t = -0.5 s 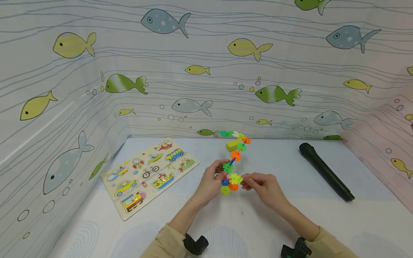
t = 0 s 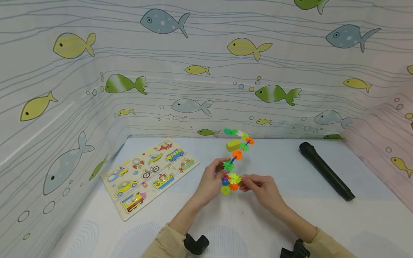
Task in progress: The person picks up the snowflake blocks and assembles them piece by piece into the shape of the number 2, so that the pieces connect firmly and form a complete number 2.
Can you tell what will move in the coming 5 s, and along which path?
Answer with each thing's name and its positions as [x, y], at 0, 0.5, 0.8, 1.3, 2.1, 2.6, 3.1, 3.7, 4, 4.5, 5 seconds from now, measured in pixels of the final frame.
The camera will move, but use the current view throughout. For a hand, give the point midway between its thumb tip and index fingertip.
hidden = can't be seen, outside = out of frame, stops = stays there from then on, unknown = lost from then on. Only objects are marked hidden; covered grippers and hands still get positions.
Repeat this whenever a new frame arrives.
yellow snowflake block: hidden [239, 180] [239, 180] [242, 180] [246, 179] [249, 176] [249, 175] stops
right hand: [237, 181] [241, 175] [240, 174] [235, 178] [241, 181] [246, 175] [245, 175] stops

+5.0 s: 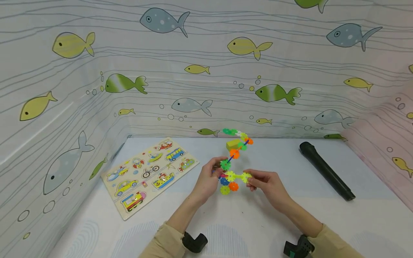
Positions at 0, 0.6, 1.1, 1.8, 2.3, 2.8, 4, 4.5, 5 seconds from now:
orange snowflake block: [234, 186] [234, 186] [234, 186] [234, 186] [238, 185] [252, 173] [250, 175] stops
right hand: [242, 176] [243, 177] [241, 174] [237, 183] [234, 188] [246, 178] stops

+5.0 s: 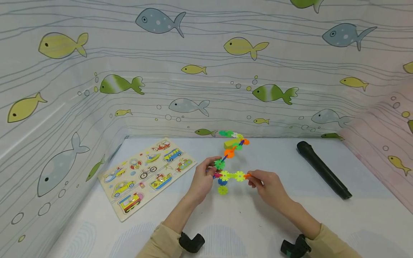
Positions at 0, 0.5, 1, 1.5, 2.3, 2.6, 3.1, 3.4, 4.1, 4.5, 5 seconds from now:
yellow snowflake block: [232, 176] [233, 175] [234, 177] [231, 175] [233, 174] [233, 174] [231, 173] [228, 171] [225, 169] stops
yellow snowflake block: [239, 176] [241, 176] [241, 178] [239, 176] [241, 174] [241, 174] [239, 173] [235, 171] [233, 168] stops
orange snowflake block: [248, 176] [248, 176] [248, 177] [247, 175] [249, 173] [249, 173] [248, 172] [244, 171] [241, 168] stops
blue snowflake block: [222, 182] [222, 182] [222, 182] [222, 182] [222, 182] [222, 182] [222, 182] [222, 182] [222, 181] [235, 184] [253, 170]
left hand: [214, 165] [215, 165] [216, 165] [213, 163] [217, 161] [221, 166] [225, 173] [222, 170] [216, 164] [212, 161] [215, 160]
right hand: [245, 180] [245, 179] [246, 180] [242, 180] [242, 178] [241, 178] [239, 176] [236, 175] [216, 184] [228, 186] [250, 168]

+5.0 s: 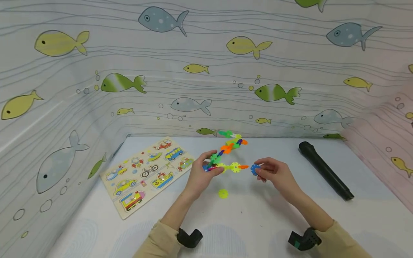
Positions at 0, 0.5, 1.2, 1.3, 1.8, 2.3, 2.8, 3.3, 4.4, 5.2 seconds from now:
yellow snowflake block: [228, 167] [229, 168] [231, 171] [231, 172] [231, 171] [229, 170] [227, 166] [227, 166] [230, 172] [231, 175]
yellow snowflake block: [236, 167] [237, 168] [239, 171] [239, 172] [239, 172] [237, 171] [234, 166] [235, 166] [238, 173] [239, 176]
orange snowflake block: [244, 167] [245, 168] [246, 171] [246, 172] [246, 171] [245, 170] [242, 165] [242, 166] [246, 172] [247, 175]
yellow snowflake block: [223, 193] [223, 193] [223, 193] [223, 193] [223, 193] [223, 193] [223, 193] [222, 194] [262, 173] [262, 175]
left hand: [217, 160] [218, 161] [220, 165] [220, 165] [219, 165] [218, 164] [214, 160] [214, 160] [218, 166] [220, 169]
right hand: [251, 168] [250, 167] [249, 170] [249, 170] [248, 168] [253, 163] [227, 191] [219, 197] [259, 177] [260, 179]

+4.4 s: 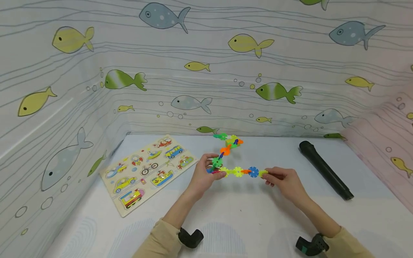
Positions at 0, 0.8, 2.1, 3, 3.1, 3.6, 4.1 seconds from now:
multicolored snowflake block chain: [226, 151] [229, 155] [231, 159] [236, 174] stops
yellow snowflake block: [230, 171] [232, 174] [234, 176] [240, 192] stops
yellow snowflake block: [238, 172] [239, 175] [241, 176] [247, 193] stops
orange snowflake block: [247, 171] [247, 174] [249, 176] [255, 192] [255, 194] stops
blue snowflake block: [254, 172] [254, 175] [255, 178] [262, 194] [262, 196] [262, 197] [262, 199]
yellow snowflake block: [263, 173] [263, 174] [263, 177] [269, 193] [269, 195] [270, 197] [270, 200]
left hand: [218, 165] [221, 168] [222, 170] [225, 191] [225, 192] [224, 192] [221, 192]
right hand: [259, 176] [260, 178] [260, 181] [266, 199] [265, 199] [266, 203] [267, 207]

